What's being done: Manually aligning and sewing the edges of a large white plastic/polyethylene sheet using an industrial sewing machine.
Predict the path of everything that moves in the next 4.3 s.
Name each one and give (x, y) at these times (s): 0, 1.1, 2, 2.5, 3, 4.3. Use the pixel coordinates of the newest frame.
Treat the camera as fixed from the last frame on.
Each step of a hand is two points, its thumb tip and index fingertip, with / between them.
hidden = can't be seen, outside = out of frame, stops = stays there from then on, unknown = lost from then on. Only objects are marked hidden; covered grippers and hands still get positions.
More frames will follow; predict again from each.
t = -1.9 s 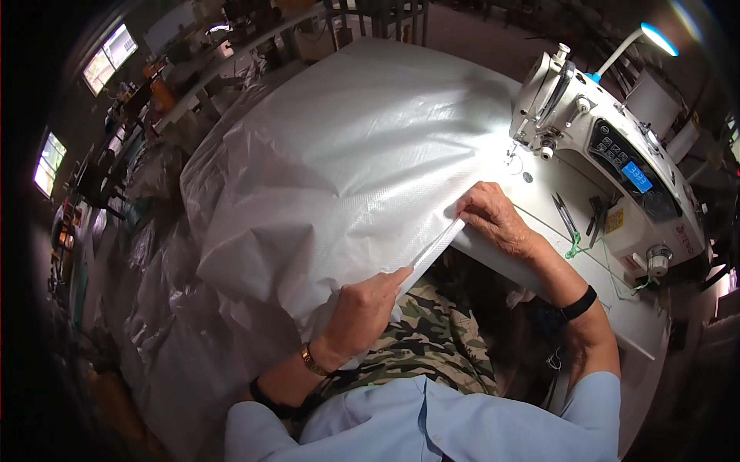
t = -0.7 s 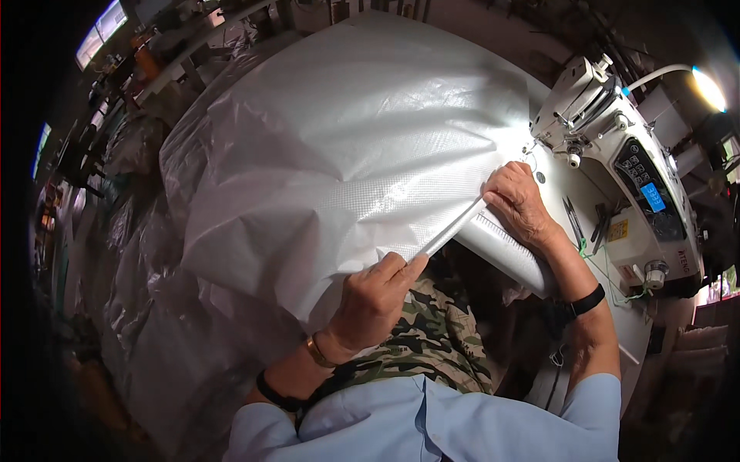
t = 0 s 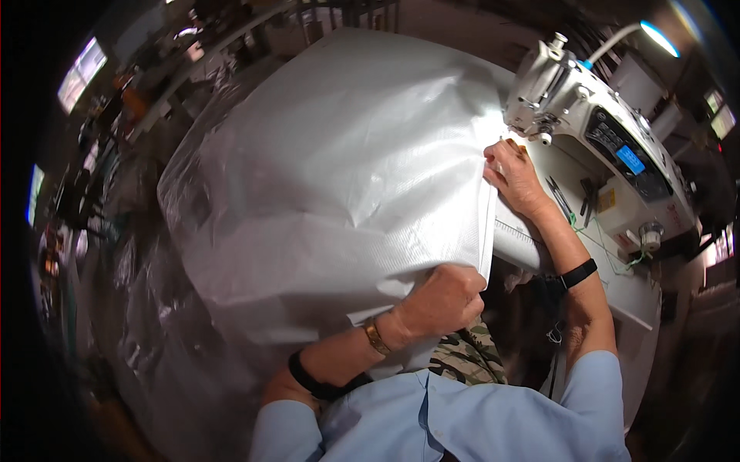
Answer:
large white plastic sheet: (341, 196) (384, 153) (369, 169) (376, 166) (400, 192) (375, 200)
left hand: (474, 295)/(470, 292) (483, 201)/(474, 201) (380, 158)/(388, 144) (377, 151)/(384, 139) (368, 166)/(374, 152) (273, 184)/(285, 161)
right hand: (482, 172)/(489, 159) (491, 178)/(492, 164) (498, 192)/(501, 175) (391, 258)/(393, 268) (482, 323)/(473, 335) (468, 190)/(466, 178)

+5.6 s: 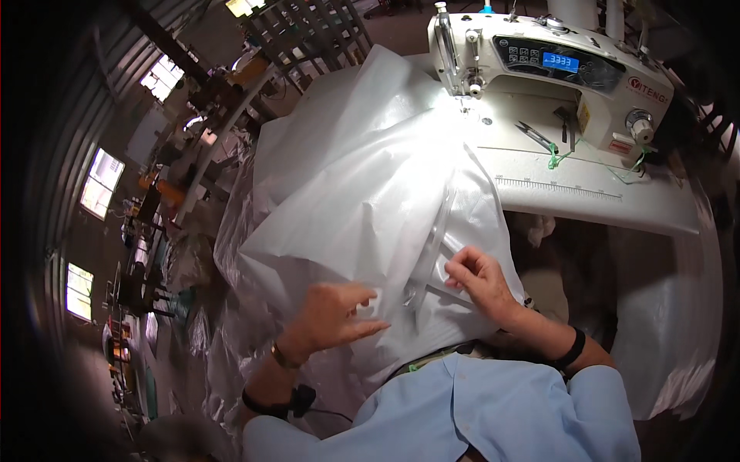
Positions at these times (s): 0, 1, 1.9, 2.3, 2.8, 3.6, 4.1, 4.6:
large white plastic sheet: (364, 214) (364, 207) (369, 203) (370, 205) (367, 198) (360, 208) (358, 202) (373, 160)
left hand: (389, 321)/(364, 309) (405, 243)/(386, 241) (430, 252)/(423, 260) (427, 239)/(426, 249) (425, 241)/(425, 247) (440, 245)/(438, 252) (430, 244)/(432, 249) (384, 203)/(380, 204)
right hand: (444, 267)/(447, 273) (419, 301)/(425, 287) (408, 297)/(416, 294) (400, 309)/(403, 304) (447, 198)/(437, 178) (480, 258)/(490, 259) (422, 291)/(428, 284) (371, 249)/(369, 230)

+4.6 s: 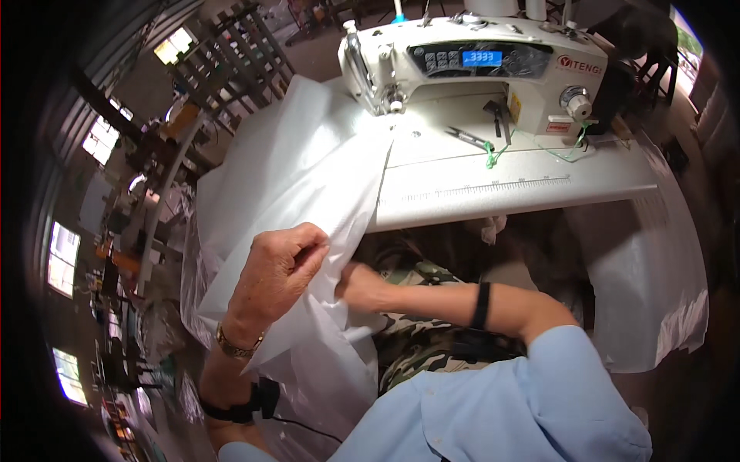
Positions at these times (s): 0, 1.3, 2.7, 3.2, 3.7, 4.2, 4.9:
large white plastic sheet: (306, 202) (292, 256) (275, 244) (286, 222) (296, 201) (288, 202) (284, 231)
left hand: (325, 249)/(321, 250) (376, 292)/(368, 269) (390, 278)/(390, 266) (412, 276)/(406, 280) (395, 238)/(387, 245) (393, 171)/(389, 174) (322, 191)/(334, 186)
right hand: (327, 289)/(321, 271) (391, 227)/(386, 221) (393, 186)/(397, 167) (400, 178)/(401, 162) (394, 182)/(394, 157) (401, 163)/(395, 154) (414, 207)/(412, 200)

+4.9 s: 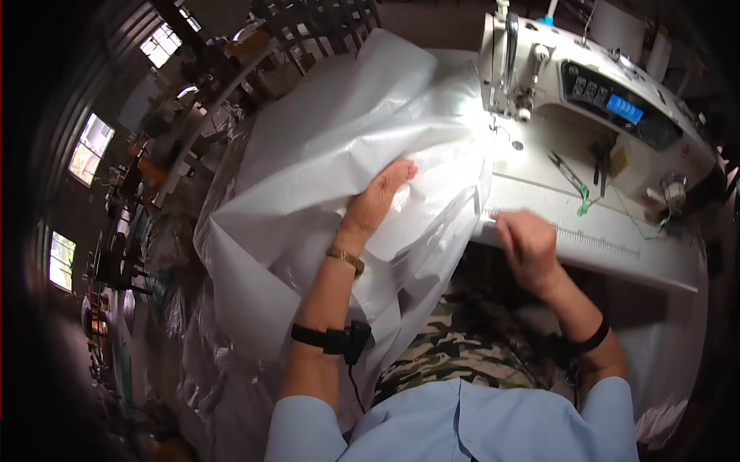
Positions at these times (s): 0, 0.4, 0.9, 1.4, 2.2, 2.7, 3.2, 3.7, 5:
large white plastic sheet: (341, 196) (354, 215) (371, 241) (376, 240) (389, 236) (384, 238) (384, 236) (366, 240) (358, 175)
left hand: (399, 168)/(412, 165) (401, 162)/(411, 162) (408, 169)/(414, 165) (408, 170)/(413, 167) (441, 289)/(455, 249) (445, 269)/(445, 272) (448, 269)/(443, 274) (451, 271)/(442, 284) (433, 238)/(430, 241)
right hand: (495, 224)/(495, 215) (416, 306)/(414, 316) (506, 307)/(516, 312) (391, 279)/(391, 284) (437, 311)/(432, 322) (425, 316)/(429, 328) (420, 326)/(431, 325) (517, 281)/(528, 285) (328, 294)/(313, 271)

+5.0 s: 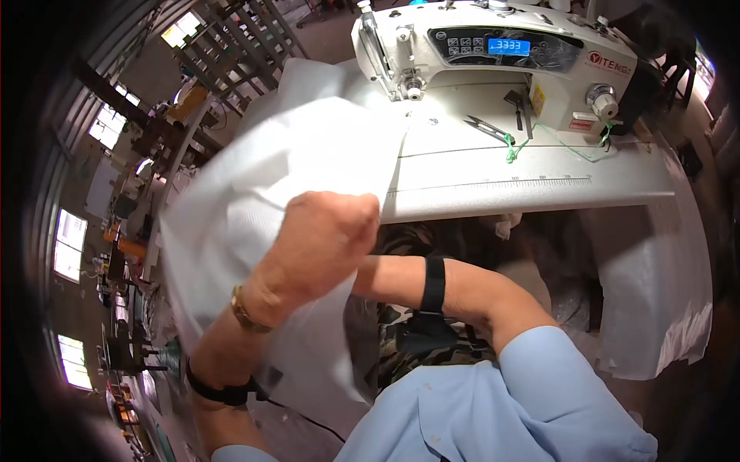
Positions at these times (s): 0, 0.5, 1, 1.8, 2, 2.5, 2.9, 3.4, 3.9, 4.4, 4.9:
large white plastic sheet: (289, 196) (303, 234) (293, 259) (294, 263) (293, 264) (296, 257) (313, 220) (309, 192) (305, 183) (301, 190) (312, 172)
left hand: (362, 228)/(359, 231) (388, 272)/(386, 275) (399, 277)/(403, 282) (388, 278)/(383, 249) (389, 266)/(384, 245) (389, 265)/(392, 256) (411, 275)/(407, 276) (416, 247)/(405, 247) (413, 173)/(405, 175) (409, 177)/(406, 174) (405, 166)/(404, 163)
right hand: (300, 306)/(282, 290) (412, 286)/(412, 277) (410, 270)/(404, 264) (401, 241)/(392, 237) (399, 238)/(397, 229) (404, 206)/(407, 180) (404, 170)/(412, 144) (405, 163)/(417, 147) (414, 151)/(414, 140) stops

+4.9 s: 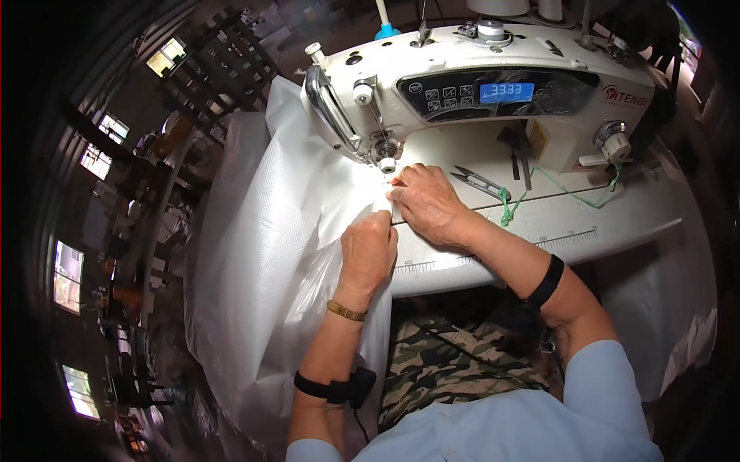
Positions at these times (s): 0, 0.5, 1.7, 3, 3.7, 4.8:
large white plastic sheet: (289, 243) (287, 242) (277, 282) (285, 301) (289, 315) (294, 320)
left hand: (388, 227)/(388, 222) (386, 209)/(384, 211) (176, 236)/(179, 239) (192, 326)/(189, 331) (413, 392)/(414, 380) (273, 331)/(261, 327)
right hand: (400, 202)/(394, 197) (398, 203)/(393, 196) (404, 200)/(400, 187) (414, 206)/(409, 189) (388, 349)/(395, 336) (362, 344)/(373, 323)

